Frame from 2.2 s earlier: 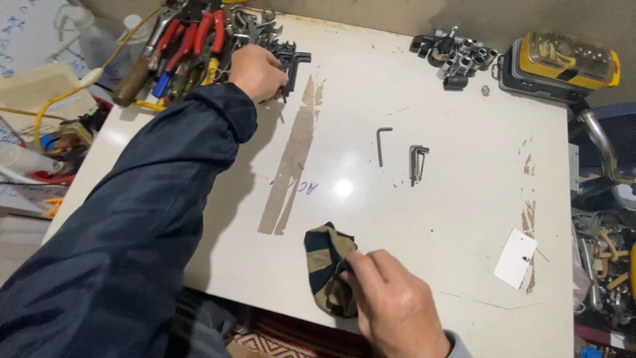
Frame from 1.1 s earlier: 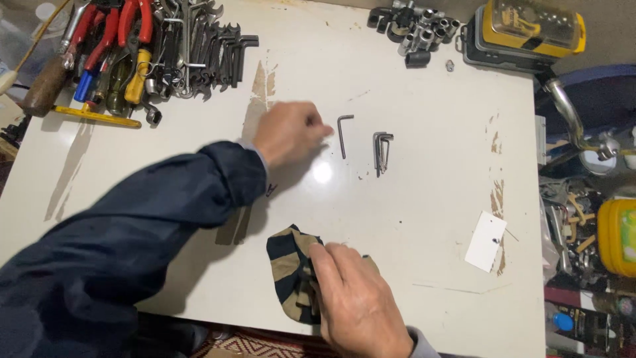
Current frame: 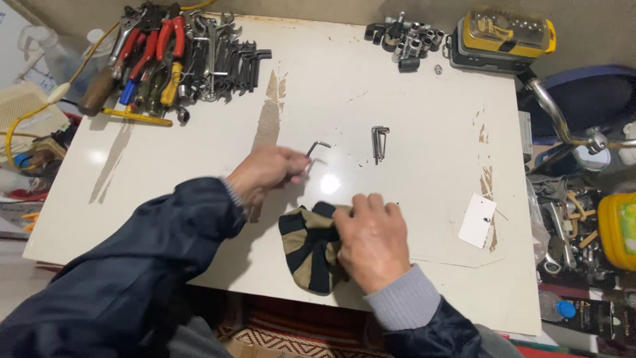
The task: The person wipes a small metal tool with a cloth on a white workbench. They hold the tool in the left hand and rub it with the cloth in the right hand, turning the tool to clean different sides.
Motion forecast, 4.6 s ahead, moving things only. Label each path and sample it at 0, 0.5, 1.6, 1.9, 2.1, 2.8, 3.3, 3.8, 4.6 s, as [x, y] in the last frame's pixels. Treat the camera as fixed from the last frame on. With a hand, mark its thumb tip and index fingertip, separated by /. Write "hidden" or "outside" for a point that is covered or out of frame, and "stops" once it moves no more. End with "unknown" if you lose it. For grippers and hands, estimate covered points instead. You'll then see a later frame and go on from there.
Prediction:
L-shaped metal hex key: [310, 152] hidden [254, 135] [302, 174] [315, 200] [316, 213] [319, 190] hidden hidden
black and khaki striped cloth: [311, 247] [326, 221] [327, 198] [333, 189] [322, 198] [339, 245] [338, 191] [325, 212] [332, 209]
left hand: [305, 161]/[307, 162] [321, 205]/[327, 203] [247, 156]/[254, 153] [291, 192]/[300, 190] [307, 213]/[319, 212] [310, 220]/[321, 226] [310, 208]/[317, 204] [325, 228]/[334, 232] [321, 218]/[334, 218]
right hand: [345, 227]/[346, 224] [346, 188]/[348, 174] [368, 190]/[364, 193] [374, 170]/[371, 186] [321, 203]/[328, 189] [333, 209]/[331, 189] [361, 176]/[359, 164] [331, 193]/[331, 182] [343, 196]/[344, 168]

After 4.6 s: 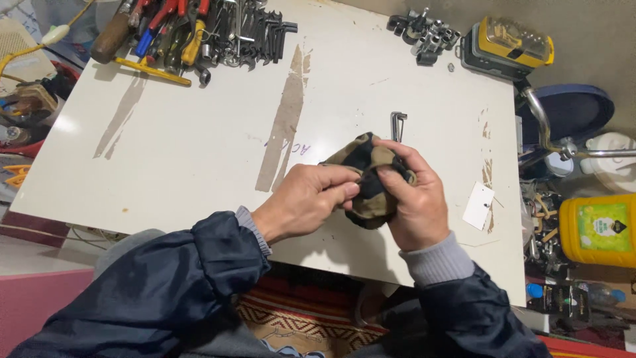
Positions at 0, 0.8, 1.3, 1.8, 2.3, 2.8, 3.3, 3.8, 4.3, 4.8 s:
L-shaped metal hex key: hidden [363, 174] [356, 173] [360, 165] [363, 177] [357, 174] [352, 138] [366, 139] [366, 138] [355, 167]
black and khaki striped cloth: [368, 179] [371, 200] [362, 174] [386, 187] [383, 201] [378, 176] [387, 174] [362, 187] [357, 192] [363, 179]
left hand: [358, 186]/[370, 188] [355, 180]/[364, 189] [353, 178]/[364, 183] [352, 175]/[364, 183] [356, 179]/[364, 192] [355, 175]/[361, 188] [345, 153]/[355, 154] [348, 180]/[358, 179] [349, 177]/[355, 174] [350, 175]/[362, 174]
right hand: [382, 166]/[384, 141] [383, 172]/[386, 144] [368, 168]/[369, 145] [421, 151]/[414, 134] [396, 174]/[404, 142] [384, 176]/[390, 141] [414, 156]/[428, 132] [369, 168]/[368, 146] [365, 173]/[364, 153] [374, 168]/[372, 148]

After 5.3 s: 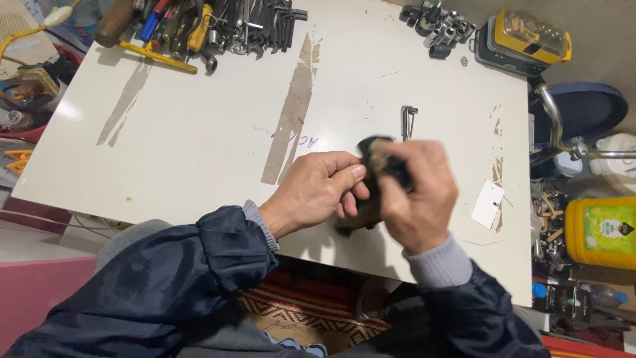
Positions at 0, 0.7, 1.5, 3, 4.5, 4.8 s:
L-shaped metal hex key: [369, 152] [373, 137] [366, 174] [367, 166] [360, 133] [366, 151]
left hand: [362, 169]/[371, 175] [356, 164]/[366, 182] [367, 180]/[374, 192] [370, 170]/[377, 186] [351, 151]/[362, 151] [362, 159]/[371, 161]
right hand: [380, 170]/[379, 149] [374, 172]/[371, 155] [388, 174]/[396, 154] [390, 167]/[391, 153] [393, 159]/[393, 145] [404, 145]/[398, 125]

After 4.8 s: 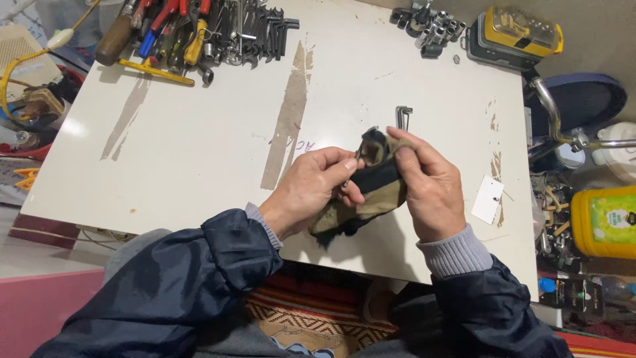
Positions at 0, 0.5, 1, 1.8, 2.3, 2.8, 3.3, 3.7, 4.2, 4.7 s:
L-shaped metal hex key: [359, 152] [324, 117] [327, 119] [371, 173] [371, 173] [374, 171] [373, 174] [391, 174] [378, 173] [372, 167]
black and khaki striped cloth: [370, 185] [388, 176] [370, 178] [376, 184] [378, 190] [381, 156] [378, 173] [395, 159] [389, 169] [385, 184]
left hand: [355, 160]/[364, 162] [323, 133]/[333, 132] [321, 132]/[330, 131] [368, 179]/[374, 183] [367, 178]/[376, 183] [367, 178]/[377, 187] [368, 186]/[379, 189] [376, 189]/[388, 189] [371, 188]/[374, 186] [367, 172]/[374, 170]
right hand: [394, 144]/[387, 125] [455, 141]/[430, 144] [385, 176]/[391, 169] [385, 159]/[402, 145] [387, 163]/[387, 166] [390, 153]/[403, 147] [380, 164]/[390, 147] [404, 148]/[411, 133] [405, 166]/[407, 147] [391, 163]/[403, 153]

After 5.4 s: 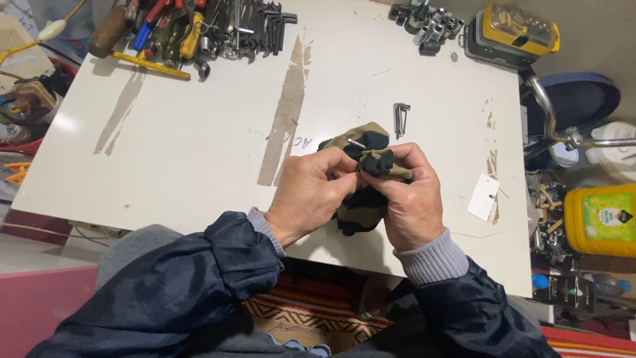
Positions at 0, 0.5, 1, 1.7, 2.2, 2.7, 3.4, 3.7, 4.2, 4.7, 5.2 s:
L-shaped metal hex key: [360, 159] [367, 183] [352, 167] [357, 147] [361, 183] [361, 153] [351, 155] [352, 155] [354, 155] [356, 156] [352, 152]
black and khaki striped cloth: [366, 177] [373, 183] [366, 185] [383, 187] [369, 206] [400, 170] [397, 181] [359, 170] [361, 192] [383, 173] [359, 187]
left hand: [363, 176]/[358, 170] [361, 154]/[362, 148] [349, 158]/[355, 158] [335, 141]/[342, 136] [354, 175]/[362, 172] [335, 149]/[336, 153] [327, 155]/[328, 158] [338, 170]/[339, 171] [346, 180]/[347, 182] [338, 151]/[347, 153] [339, 158]/[345, 162]
right hand: [364, 170]/[380, 158] [367, 179]/[386, 163] [368, 192]/[364, 165] [393, 190]/[390, 169] [376, 201]/[370, 184] [417, 175]/[418, 151] [417, 181]/[415, 154] [375, 195]/[355, 171] [367, 195]/[356, 175] [383, 163]/[385, 150] [378, 176]/[363, 164]

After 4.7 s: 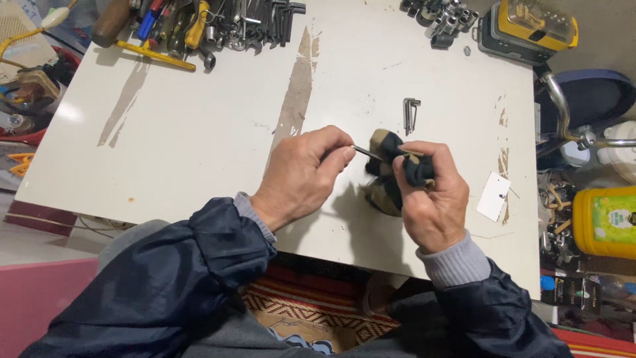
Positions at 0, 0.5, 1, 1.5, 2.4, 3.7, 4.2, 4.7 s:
L-shaped metal hex key: [367, 153] [362, 150] [358, 146] [396, 178] [372, 145] [361, 162] [366, 164] [382, 169]
black and khaki striped cloth: [394, 171] [368, 185] [402, 165] [392, 179] [410, 182] [370, 206] [376, 207] [377, 215]
left hand: [348, 148]/[357, 150] [349, 155]/[354, 159] [336, 136]/[341, 137] [373, 170]/[377, 171] [351, 139]/[354, 147] [355, 162]/[359, 168] [365, 175]/[368, 161] [380, 172]/[386, 164]
right hand: [394, 161]/[396, 147] [388, 174]/[373, 161] [450, 147]/[453, 142] [415, 154]/[417, 145] [443, 167]/[430, 145] [376, 180]/[378, 170] [379, 168]/[380, 168] [383, 182]/[382, 181]

